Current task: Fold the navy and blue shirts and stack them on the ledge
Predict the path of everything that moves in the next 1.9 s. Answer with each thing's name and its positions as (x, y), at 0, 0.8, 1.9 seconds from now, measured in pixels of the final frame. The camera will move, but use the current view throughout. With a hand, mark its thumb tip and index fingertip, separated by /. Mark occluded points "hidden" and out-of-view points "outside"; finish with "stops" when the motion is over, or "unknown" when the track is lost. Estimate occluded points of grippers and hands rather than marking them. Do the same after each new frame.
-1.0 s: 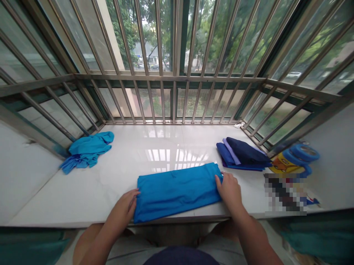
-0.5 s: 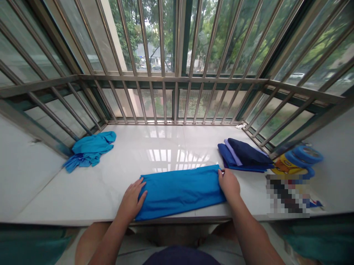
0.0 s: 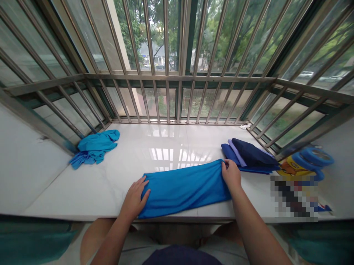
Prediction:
turquoise shirt with small white logo: (185, 189) (188, 191) (170, 193)
left hand: (148, 190)/(149, 182) (137, 184)/(141, 180) (144, 188)/(144, 182)
right hand: (223, 163)/(222, 163) (223, 171)/(227, 171) (151, 223)/(144, 212)

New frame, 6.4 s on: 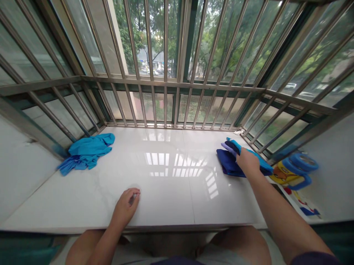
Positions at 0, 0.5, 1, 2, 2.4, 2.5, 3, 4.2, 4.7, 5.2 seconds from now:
turquoise shirt with small white logo: (252, 156) (248, 158) (242, 156) stops
turquoise T-shirt with green logo and white print: (91, 146) (91, 146) (91, 146) (106, 149) (165, 199) (170, 208) (188, 221) (183, 206) (175, 209) (180, 211)
left hand: (138, 195)/(139, 195) (138, 195)/(139, 195) (138, 195)/(139, 195) (128, 172)/(127, 169) (171, 239)/(180, 234) (166, 238)/(173, 232) (173, 233)/(161, 188) (179, 184)/(186, 177) (140, 186)/(138, 186) (91, 183)/(86, 179)
right hand: (234, 154)/(238, 153) (229, 156)/(233, 155) (220, 164)/(227, 154) (198, 201)/(197, 190) (190, 213)/(183, 197) (182, 224)/(177, 209) (198, 199)/(182, 192) (196, 211)/(196, 209) (209, 196)/(211, 196) (247, 185)/(245, 185)

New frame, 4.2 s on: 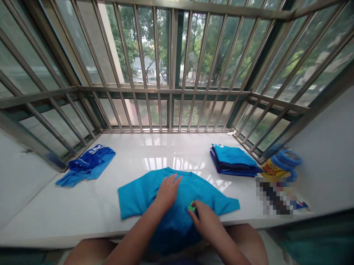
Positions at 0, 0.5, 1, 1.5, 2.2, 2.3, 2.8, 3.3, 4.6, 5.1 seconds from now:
turquoise T-shirt with green logo and white print: (177, 205) (170, 208) (168, 204) (170, 188) (170, 191) (170, 191) (171, 193) (173, 192) (166, 191) (173, 192)
left hand: (175, 185)/(181, 178) (137, 190)/(135, 190) (87, 187)/(83, 184) (153, 176)/(152, 169) (129, 174)/(127, 176) (134, 174)/(134, 173) (135, 190)/(140, 186) (134, 191)/(140, 188) (130, 188)/(130, 193) (167, 178)/(169, 178)
right hand: (191, 211)/(191, 208) (205, 195)/(206, 195) (236, 181)/(235, 182) (181, 180)/(181, 169) (180, 195)/(180, 181) (180, 195)/(180, 181) (181, 191)/(180, 183) (164, 183)/(164, 185) (178, 166)/(178, 165) (207, 163)/(208, 164)

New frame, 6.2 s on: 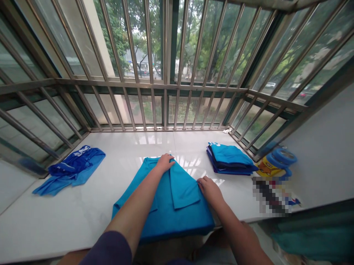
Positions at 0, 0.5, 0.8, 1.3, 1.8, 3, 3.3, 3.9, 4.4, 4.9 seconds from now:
left hand: (174, 163)/(174, 159) (161, 156)/(162, 152) (144, 166)/(148, 162) (145, 160)/(142, 159) (145, 156)/(144, 158) (172, 210)/(180, 201) (165, 200)/(169, 195) (148, 158)/(146, 159) (141, 196)/(142, 197) (140, 175)/(137, 169)
right hand: (200, 183)/(197, 183) (188, 193)/(186, 181) (171, 200)/(168, 185) (168, 183)/(166, 181) (171, 153)/(172, 153) (191, 184)/(189, 182) (188, 181)/(186, 182) (170, 155)/(169, 155) (180, 193)/(177, 190) (179, 169)/(180, 167)

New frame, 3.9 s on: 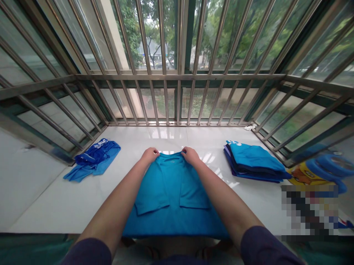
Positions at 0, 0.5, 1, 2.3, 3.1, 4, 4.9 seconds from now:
turquoise T-shirt with green logo and white print: (174, 197) (175, 204) (174, 203) (174, 205) stops
left hand: (160, 154)/(158, 155) (152, 193)/(154, 193) (152, 171)/(149, 164) (141, 190)/(146, 189) (145, 191)/(143, 186) (145, 185)/(147, 180) (132, 207)/(140, 202)
right hand: (182, 152)/(181, 152) (193, 195)/(190, 190) (192, 168)/(193, 166) (200, 193)/(195, 192) (204, 192)/(205, 186) (200, 186)/(199, 179) (216, 214)/(206, 210)

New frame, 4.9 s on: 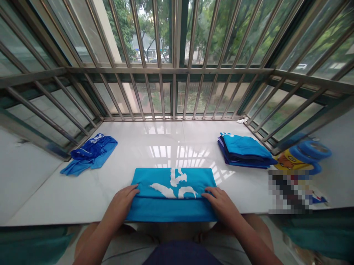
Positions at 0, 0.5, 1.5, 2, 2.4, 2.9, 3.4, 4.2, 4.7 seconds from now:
turquoise T-shirt with green logo and white print: (173, 194) (174, 194) (176, 182) (176, 182) (176, 190) (176, 188) (182, 190) (170, 190) (169, 193)
left hand: (131, 196)/(139, 192) (135, 207)/(141, 198) (140, 197)/(141, 190) (142, 187)/(141, 178) (132, 220)/(147, 207) (137, 194)/(135, 192) (142, 195)/(138, 193) (146, 200)/(148, 196) (141, 193)/(142, 195)
right hand: (210, 198)/(201, 196) (208, 217)/(200, 201) (215, 187)/(210, 179) (212, 186)/(208, 175) (222, 213)/(211, 200) (216, 189)/(218, 188) (223, 183)/(225, 187) (146, 208)/(146, 206) (150, 220)/(150, 218)

